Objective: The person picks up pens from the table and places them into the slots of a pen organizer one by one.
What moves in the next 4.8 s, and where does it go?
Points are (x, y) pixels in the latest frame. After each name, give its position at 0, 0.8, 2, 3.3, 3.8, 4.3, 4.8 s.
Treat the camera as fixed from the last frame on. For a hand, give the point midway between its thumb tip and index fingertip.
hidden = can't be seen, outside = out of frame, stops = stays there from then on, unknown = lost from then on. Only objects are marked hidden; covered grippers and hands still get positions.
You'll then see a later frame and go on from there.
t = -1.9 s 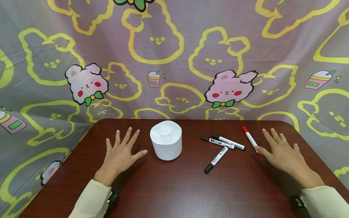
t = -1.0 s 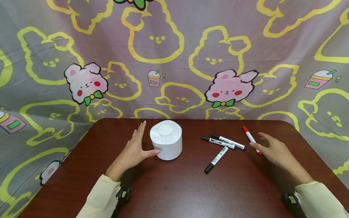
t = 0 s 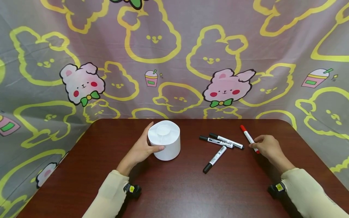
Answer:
red-capped white marker: (250, 139) (249, 137) (220, 125) (187, 127) (180, 128) (176, 132) (174, 134)
right hand: (253, 145) (255, 143) (225, 123) (193, 121) (186, 120) (180, 123) (178, 128)

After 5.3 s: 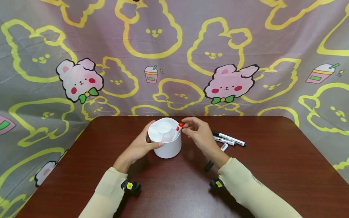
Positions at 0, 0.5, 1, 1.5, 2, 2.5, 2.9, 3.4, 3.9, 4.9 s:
black-capped white marker: (228, 138) (228, 138) (228, 138) (228, 138) (228, 138) (228, 138) (230, 137) (232, 135) (234, 131) (228, 122)
right hand: (181, 126) (205, 123) (227, 127) (241, 132) (240, 136) (236, 140) (236, 144) (238, 139) (239, 132) (233, 114)

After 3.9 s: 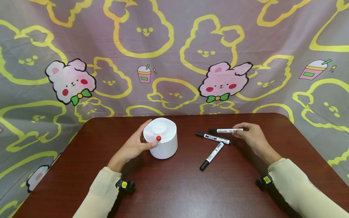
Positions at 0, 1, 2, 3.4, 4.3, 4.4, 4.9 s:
black-capped white marker: (227, 131) (220, 122) (197, 120) (174, 129) (170, 135) (170, 135) (168, 137)
right hand: (234, 130) (227, 113) (207, 108) (180, 121) (172, 129) (172, 129) (177, 131)

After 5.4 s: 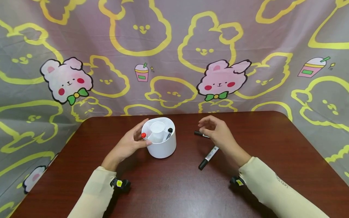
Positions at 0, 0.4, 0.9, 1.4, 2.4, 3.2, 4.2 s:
black-capped white marker: (203, 134) (203, 134) (203, 134) (213, 135) (212, 133) (216, 127) (215, 125)
right hand: (199, 127) (213, 129) (220, 132) (219, 135) (217, 137) (219, 127) (221, 119)

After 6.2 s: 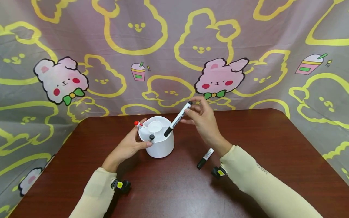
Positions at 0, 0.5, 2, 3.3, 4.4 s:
black-capped white marker: (178, 119) (170, 126) (166, 134) (161, 137) (161, 137)
right hand: (187, 105) (178, 115) (169, 127) (209, 136) (214, 147)

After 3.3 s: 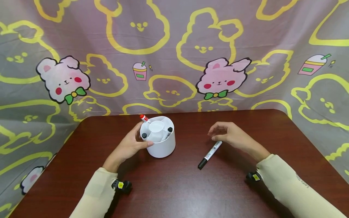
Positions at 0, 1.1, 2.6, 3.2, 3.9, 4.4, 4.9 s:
black-capped white marker: (210, 154) (208, 155) (206, 143) (208, 138) (206, 132) (199, 124) (188, 115)
right hand: (211, 136) (215, 147) (213, 136) (210, 130) (205, 121) (200, 112) (195, 104)

